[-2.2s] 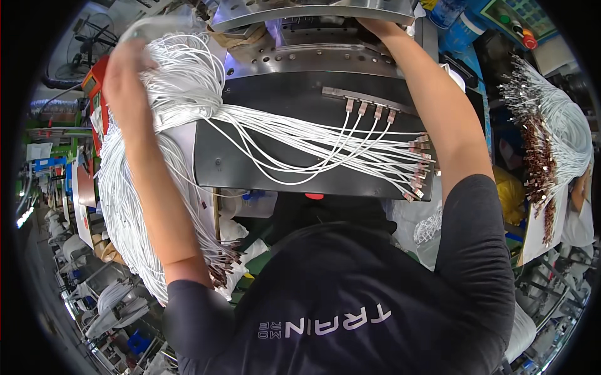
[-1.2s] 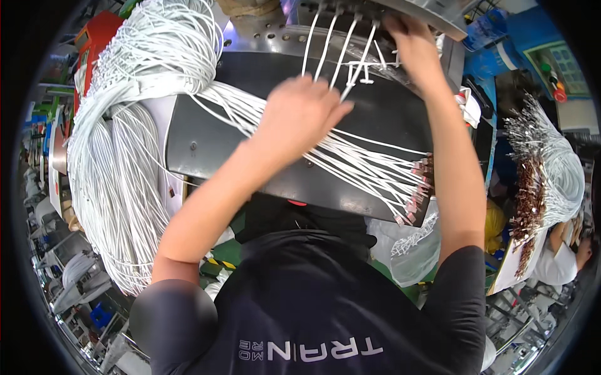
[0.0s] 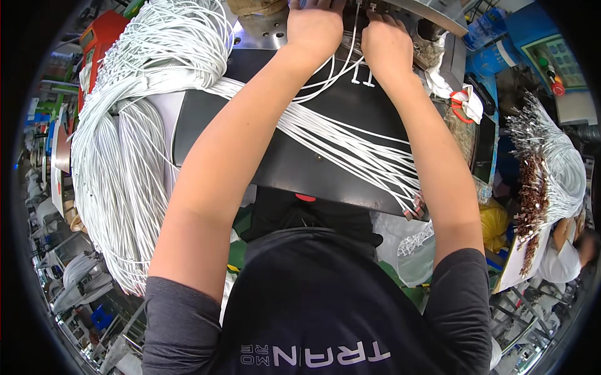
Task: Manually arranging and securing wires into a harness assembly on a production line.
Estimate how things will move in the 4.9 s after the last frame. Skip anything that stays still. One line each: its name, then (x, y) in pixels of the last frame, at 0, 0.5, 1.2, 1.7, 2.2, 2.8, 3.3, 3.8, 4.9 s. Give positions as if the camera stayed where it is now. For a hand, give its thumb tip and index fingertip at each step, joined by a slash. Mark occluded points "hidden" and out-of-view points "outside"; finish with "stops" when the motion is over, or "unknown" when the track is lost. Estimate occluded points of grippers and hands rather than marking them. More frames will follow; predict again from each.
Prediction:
slotted metal fixture bar: (382, 65) (382, 65) (382, 65) (382, 65) (382, 65) (382, 65) (382, 65) (382, 65) (370, 85)
white plastic molding runner: (365, 74) (365, 74) (365, 74) (365, 74) (466, 166) hidden hidden hidden hidden
bunch of four white cables: hidden hidden hidden hidden hidden hidden (346, 85) (380, 131) (334, 122)
left hand: (337, 16)/outside (244, 194)/(256, 208) (237, 183)/(246, 185) (301, 214)/(301, 213) (298, 136)/(319, 112) (342, 122)/(336, 112) (300, 80)/(293, 84) (359, 131)/(346, 137) (356, 95)/(360, 93)
right hand: (364, 27)/(369, 13) (430, 225)/(424, 229) (394, 217)/(387, 218) (345, 243)/(334, 241) (484, 162)/(477, 154) (439, 195)/(454, 177) (384, 124)/(386, 108) (403, 127)/(398, 111) (381, 104)/(379, 83)

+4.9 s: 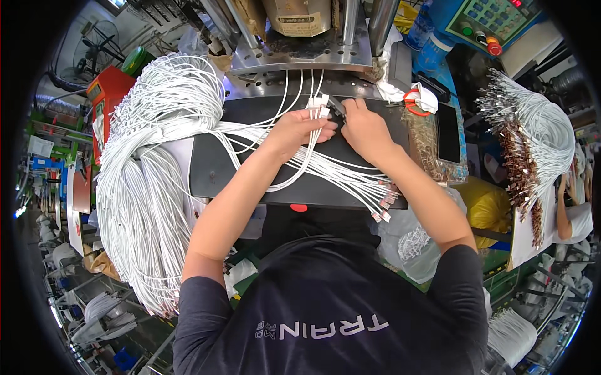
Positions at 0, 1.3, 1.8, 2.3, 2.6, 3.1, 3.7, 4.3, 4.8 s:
slotted metal fixture bar: (336, 107) (339, 103) (347, 107) (350, 110) (347, 111) (341, 121) (341, 121) (341, 121) (308, 83)
bunch of four white cables: (312, 142) (318, 150) (319, 150) (326, 150) (328, 149) (333, 156) (333, 156) (333, 156) (312, 123)
left hand: (325, 117)/(329, 115) (335, 128)/(334, 132) (333, 125)/(330, 133) (330, 115)/(331, 127) (328, 118)/(328, 129) (302, 77)/(294, 81) (307, 91)/(310, 96) (197, 130)/(201, 139) (320, 150)/(314, 148)
right hand: (350, 120)/(345, 103) (355, 115)/(349, 110) (349, 121)/(349, 114) (353, 127)/(354, 117) (357, 131)/(356, 121) (367, 94)/(369, 86) (338, 23)/(348, 24) (360, 88)/(364, 73) (349, 85)/(349, 75)

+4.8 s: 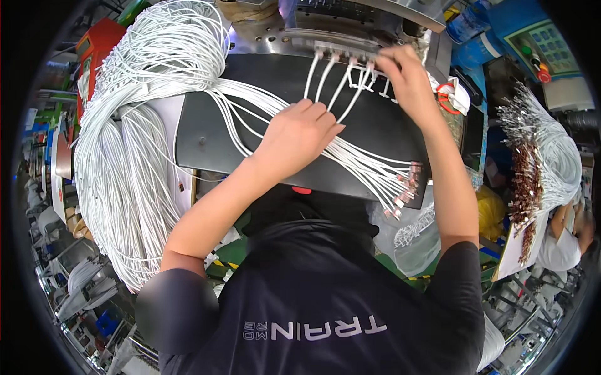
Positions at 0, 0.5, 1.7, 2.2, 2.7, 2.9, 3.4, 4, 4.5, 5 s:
slotted metal fixture bar: (370, 62) (377, 72) stops
white plastic molding runner: (374, 82) (374, 82) (374, 82) (374, 82) (374, 82) (374, 82) (370, 88) (429, 212) hidden hidden
bunch of four white cables: (332, 96) (328, 54) (338, 57) stops
bunch of four white cables: hidden hidden hidden hidden hidden hidden hidden hidden (372, 135) (342, 78)
left hand: (338, 129)/(332, 126) (350, 38)/(342, 36) (241, 190)/(251, 198) (246, 173)/(251, 173) (248, 167)/(254, 171) (247, 174)/(254, 178) (372, 180)/(385, 146) (230, 72)/(238, 67) (365, 135)/(355, 122) (295, 76)/(282, 72)
right hand: (384, 62)/(384, 50) (366, 1)/(369, 0) (446, 209)/(439, 212) (392, 211)/(388, 212) (396, 207)/(403, 195) (367, 207)/(357, 206) (390, 109)/(390, 95) (430, 211)/(426, 209) (393, 142)/(402, 115) (390, 106)/(391, 99)

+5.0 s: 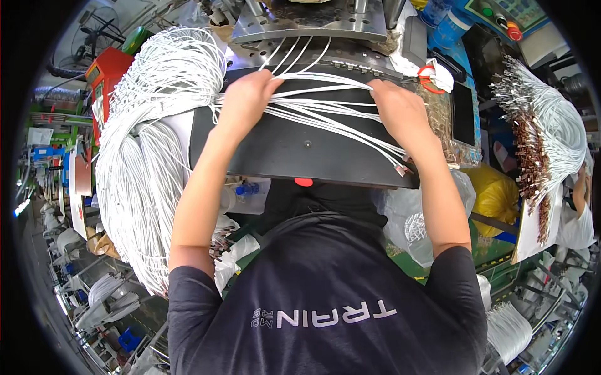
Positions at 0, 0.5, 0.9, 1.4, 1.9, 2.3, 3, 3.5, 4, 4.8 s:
slotted metal fixture bar: (362, 68) (362, 68) (362, 68) (362, 68) (362, 68) (362, 68) (352, 74) (348, 73) (350, 78) (345, 87)
bunch of four white cables: (324, 80) (336, 90) (342, 85) (326, 101) (347, 126) (317, 106) (327, 115) (325, 117) (326, 121) (328, 129)
left hand: (284, 85)/(273, 83) (289, 93)/(282, 87) (312, 109)/(302, 100) (308, 111)/(299, 103) (349, 127)/(352, 139) (330, 66)/(339, 72) (350, 97)/(349, 105) (345, 94)/(343, 104) (339, 95)/(336, 105) (328, 97)/(323, 105)
right hand: (372, 97)/(373, 91) (383, 103)/(385, 95) (375, 100)/(371, 88) (362, 112)/(355, 104) (360, 91)/(358, 81) (376, 95)/(374, 84) (369, 79)/(356, 73) (363, 89)/(356, 79) (355, 96)/(357, 86) (355, 102)/(357, 94)

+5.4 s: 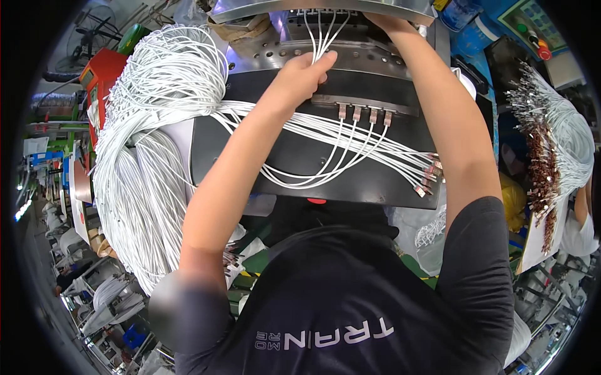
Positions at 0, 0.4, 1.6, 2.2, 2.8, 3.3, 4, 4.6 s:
slotted metal fixture bar: (324, 10) (330, 29) hidden hidden hidden hidden hidden hidden
white plastic molding runner: hidden (338, 25) (361, 76) stops
bunch of four white cables: (321, 47) (110, 53) hidden hidden hidden hidden hidden hidden
bunch of four white cables: (353, 146) (353, 146) (339, 40) (336, 63) (341, 59) (328, 65) stops
left hand: (335, 55)/(332, 67) (126, 65)/(136, 77) (361, 69)/(343, 71) (325, 33)/(319, 13) (327, 35)/(326, 15) (254, 195)/(266, 201) (265, 174)/(280, 180) (375, 204)/(365, 171)
right hand: outside (366, 7)/(375, 7) outside/(383, 1) (336, 36)/(337, 12) (365, 39)/(372, 21) (391, 218)/(384, 216) (411, 199)/(414, 188) (423, 170)/(410, 143)

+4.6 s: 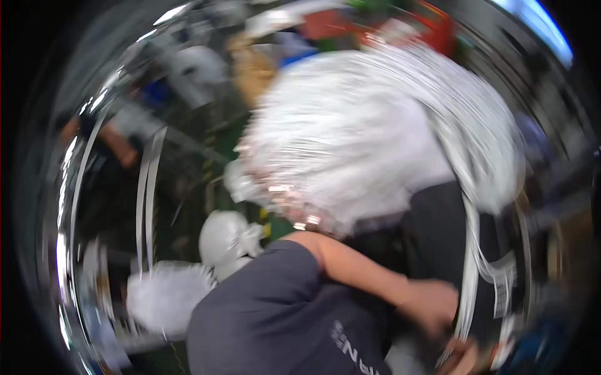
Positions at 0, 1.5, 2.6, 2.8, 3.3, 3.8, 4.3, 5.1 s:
slotted metal fixture bar: hidden (509, 286) (509, 286) (509, 286) (509, 286) (506, 277) (498, 285) (497, 263)
bunch of four white cables: hidden (476, 313) (490, 286) (481, 291) (459, 306) (467, 282) (459, 290) (457, 270)
left hand: (429, 333)/(447, 316) (479, 309)/(480, 301) (490, 268)/(486, 262) (492, 282)/(487, 273) (457, 312)/(450, 318) (494, 279)/(490, 284) (480, 301)/(475, 300) (483, 278)/(476, 278)
right hand: (466, 348)/(469, 331) (469, 322)/(485, 318) (482, 309)/(489, 307) (479, 305)/(487, 302) (489, 309)/(496, 301) (495, 297)/(507, 287) (495, 300)/(493, 289) (491, 278)/(490, 270)

